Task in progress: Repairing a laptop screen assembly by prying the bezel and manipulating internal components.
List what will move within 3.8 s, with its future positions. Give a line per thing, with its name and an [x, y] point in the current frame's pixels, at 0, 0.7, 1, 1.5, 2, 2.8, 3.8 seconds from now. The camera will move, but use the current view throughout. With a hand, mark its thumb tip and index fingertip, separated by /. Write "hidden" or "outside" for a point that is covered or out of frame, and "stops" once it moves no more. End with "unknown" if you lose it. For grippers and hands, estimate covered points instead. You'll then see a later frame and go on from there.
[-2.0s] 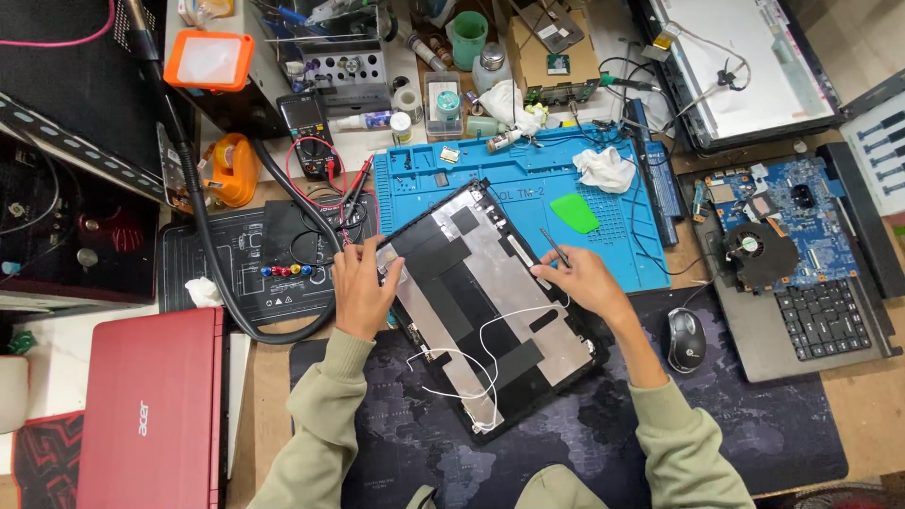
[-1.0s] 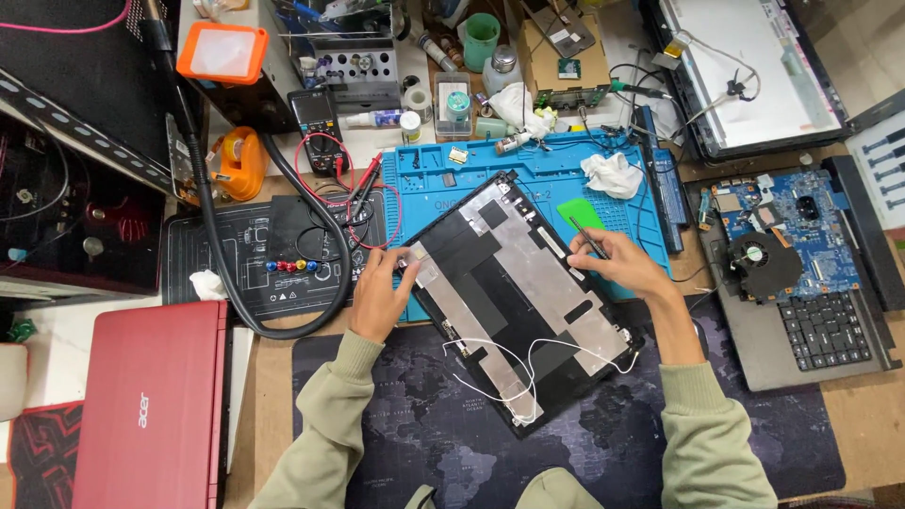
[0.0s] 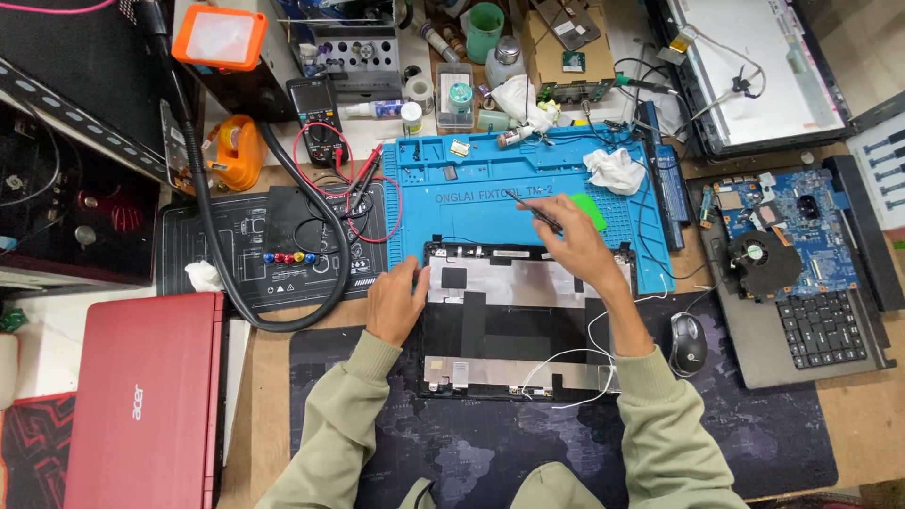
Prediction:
metal tweezers: [539, 215] [493, 215] [480, 221] [479, 225] [479, 228] [485, 226] [455, 243]
left hand: [427, 271]/[417, 280] [433, 255]/[427, 248] stops
right hand: [531, 222]/[518, 203] [481, 218]/[484, 209] [470, 226]/[472, 215] [470, 229]/[473, 218] [469, 231]/[472, 225] [473, 230]/[476, 225] [448, 246]/[451, 237]

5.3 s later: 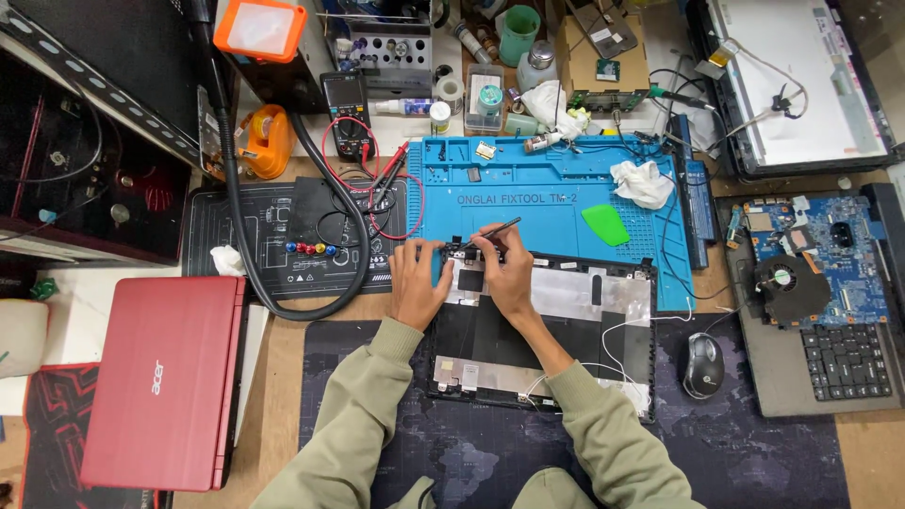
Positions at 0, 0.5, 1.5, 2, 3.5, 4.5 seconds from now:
metal tweezers: [491, 233] [492, 233] [503, 231] [495, 232] [492, 235] [529, 233]
right hand: [479, 236]/[480, 231] [479, 237]/[482, 233] [488, 232]/[496, 226] [485, 234]/[489, 226] [482, 236]/[487, 233] [524, 229]/[526, 224]

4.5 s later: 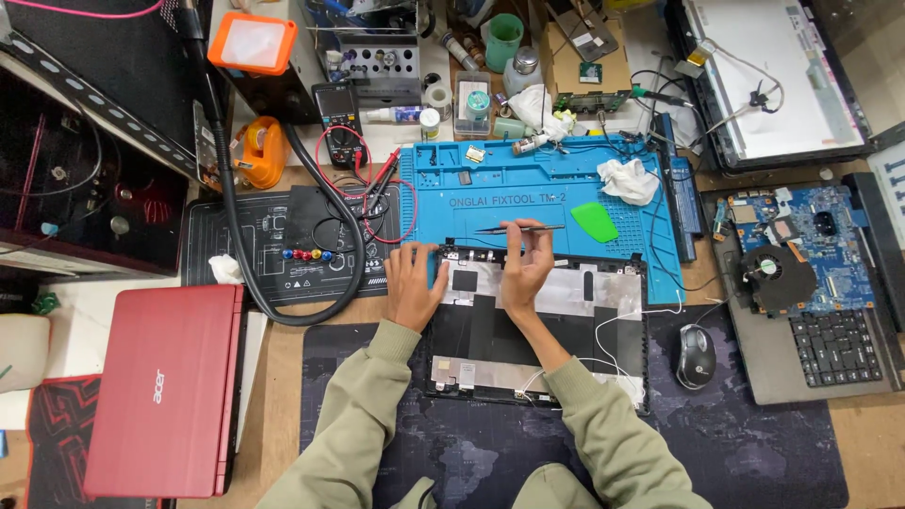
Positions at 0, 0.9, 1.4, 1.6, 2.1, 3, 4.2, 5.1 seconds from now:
black laptop screen back cover with silver foil and wires: [536, 328] [537, 329] [538, 329] [538, 328] [526, 330] [496, 354] stops
metal tweezers: [518, 229] [599, 286] [656, 324] [648, 319] [646, 335] [576, 348] [518, 244] [511, 255]
left hand: [445, 263]/[435, 251] [445, 282]/[434, 258] [450, 303]/[437, 279] [453, 306]/[438, 279] [444, 279]/[437, 261] [471, 243]/[488, 222] [451, 270]/[436, 247] [453, 274]/[436, 248]
right hand: [513, 225]/[515, 221] [591, 294]/[589, 290] [648, 321]/[665, 321] [634, 312]/[652, 313] [631, 327]/[644, 338] [577, 361]/[565, 351] [513, 261]/[524, 243] [516, 259]/[513, 261]

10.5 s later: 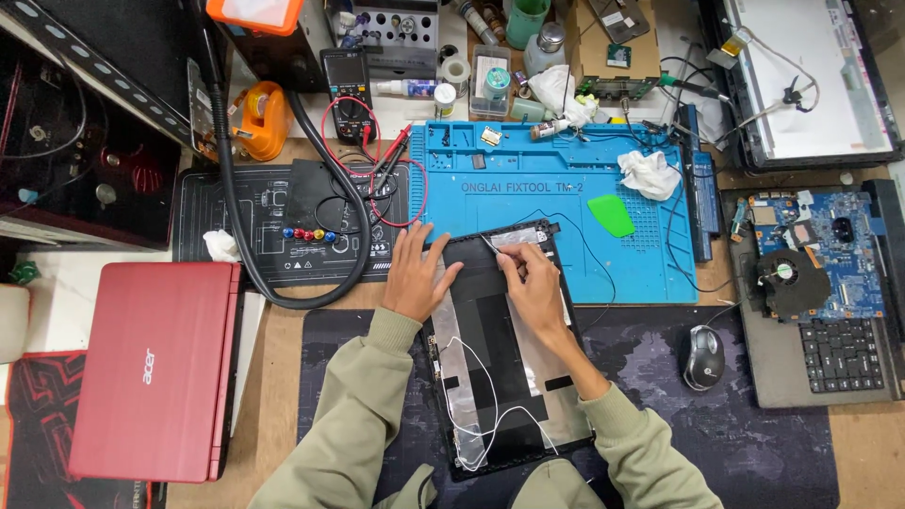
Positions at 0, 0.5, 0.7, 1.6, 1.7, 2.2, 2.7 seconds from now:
metal tweezers: [493, 249] [494, 251] [488, 251] [471, 252] [467, 250] [464, 254] [458, 254]
left hand: [462, 264]/[447, 236] [461, 264]/[447, 236] [461, 264]/[447, 236] [448, 256]/[436, 238] [447, 256]/[435, 239] [446, 256]/[435, 239] [441, 260]/[418, 223]
right hand: [500, 256]/[498, 250] [503, 261]/[499, 255] [498, 257]/[494, 251] [476, 261]/[474, 253] [475, 259]/[472, 253] [472, 263]/[469, 256] [467, 261]/[464, 255]

